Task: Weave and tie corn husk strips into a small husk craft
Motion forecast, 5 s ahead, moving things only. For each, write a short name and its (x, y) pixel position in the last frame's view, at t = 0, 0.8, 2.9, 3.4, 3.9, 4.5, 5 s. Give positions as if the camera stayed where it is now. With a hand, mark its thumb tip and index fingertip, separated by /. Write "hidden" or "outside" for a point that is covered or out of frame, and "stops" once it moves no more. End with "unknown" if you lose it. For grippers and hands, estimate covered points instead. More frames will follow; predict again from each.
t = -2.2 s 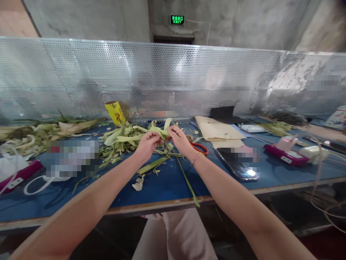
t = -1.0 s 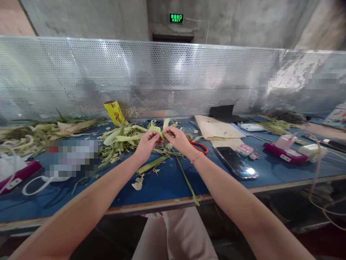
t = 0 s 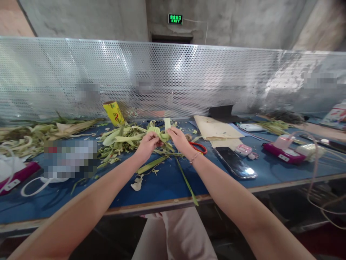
pale green woven corn husk craft: (163, 136) (154, 135) (150, 134) (150, 134) (150, 134) (155, 133) (153, 134)
left hand: (161, 138)/(158, 139) (150, 130)/(148, 134) (134, 125)/(134, 127) (136, 124)/(135, 128) (140, 127)/(140, 133) (157, 130)/(156, 137) (150, 130)/(147, 138)
right hand: (167, 130)/(169, 136) (162, 133)/(162, 135) (234, 153)/(238, 147) (233, 143)/(236, 141) (157, 128)/(157, 133) (157, 133)/(156, 134) (158, 131)/(159, 136)

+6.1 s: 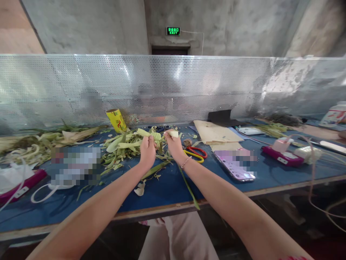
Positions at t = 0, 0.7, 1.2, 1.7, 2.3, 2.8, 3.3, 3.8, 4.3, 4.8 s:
left hand: (153, 136)/(152, 143) (164, 143)/(164, 143) (161, 143)/(160, 142) (162, 141)/(159, 143) (162, 140)/(159, 141) (161, 141)/(159, 141) (162, 139)/(159, 143) (160, 140)/(158, 141) (161, 139)/(157, 145) (161, 138)/(157, 141)
right hand: (166, 132)/(165, 136) (168, 131)/(170, 135) (166, 142)/(163, 133) (161, 145)/(158, 140) (162, 137)/(162, 144) (162, 143)/(158, 140) (162, 143)/(162, 138) (164, 141)/(161, 141) stops

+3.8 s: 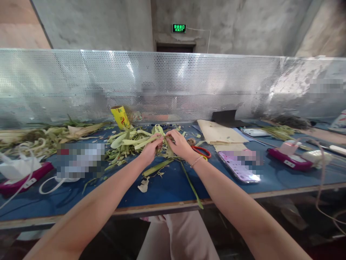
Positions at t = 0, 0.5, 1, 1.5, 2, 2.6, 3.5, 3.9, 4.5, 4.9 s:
left hand: (164, 138)/(162, 139) (165, 137)/(161, 143) (165, 136)/(161, 139) (165, 137)/(161, 139) (162, 139)/(163, 140) (167, 141)/(162, 142) (161, 133)/(164, 131) (153, 131)/(155, 132) (156, 130)/(160, 133) (157, 134)/(161, 138)
right hand: (168, 139)/(165, 139) (167, 137)/(166, 139) (167, 137)/(165, 139) (167, 137)/(164, 138) (167, 141)/(165, 140) (168, 141)/(166, 144) (163, 141)/(164, 139) (169, 137)/(169, 139) (172, 134)/(172, 136) (171, 133)/(171, 132)

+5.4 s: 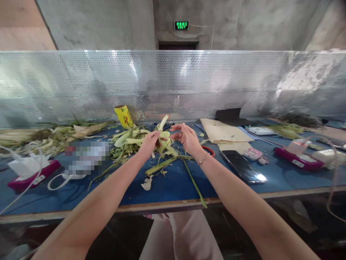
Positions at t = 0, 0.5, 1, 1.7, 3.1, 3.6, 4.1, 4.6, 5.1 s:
left hand: (163, 132)/(165, 133) (161, 137)/(166, 138) (157, 136)/(158, 133) (165, 139)/(168, 136) (164, 135)/(166, 139) (164, 133)/(165, 139) (163, 132)/(162, 140) (168, 138)/(169, 138) (166, 139)/(167, 141)
right hand: (181, 125)/(172, 128) (169, 144)/(162, 138) (173, 131)/(173, 132) (170, 137)/(169, 138) (169, 141)/(168, 143) (167, 139)/(167, 143) (164, 143)/(163, 142) (172, 138)/(170, 138) (170, 136)/(166, 137)

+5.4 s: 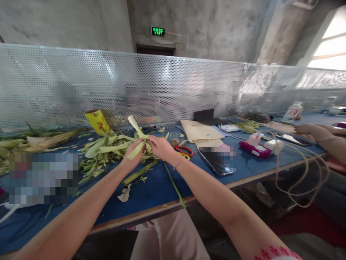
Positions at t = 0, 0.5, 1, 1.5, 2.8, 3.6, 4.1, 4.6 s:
left hand: (144, 146)/(145, 149) (144, 141)/(144, 147) (139, 143)/(143, 147) (134, 137)/(138, 141) (145, 147)/(147, 140) (144, 148)/(146, 147) (145, 146)/(147, 149) (150, 150)/(148, 148)
right hand: (148, 142)/(146, 144) (146, 146)/(145, 146) (150, 143)/(147, 141) (156, 135)/(154, 135) (136, 158)/(134, 158) (144, 146)/(141, 147) (146, 144)/(142, 145) (144, 147)/(140, 148)

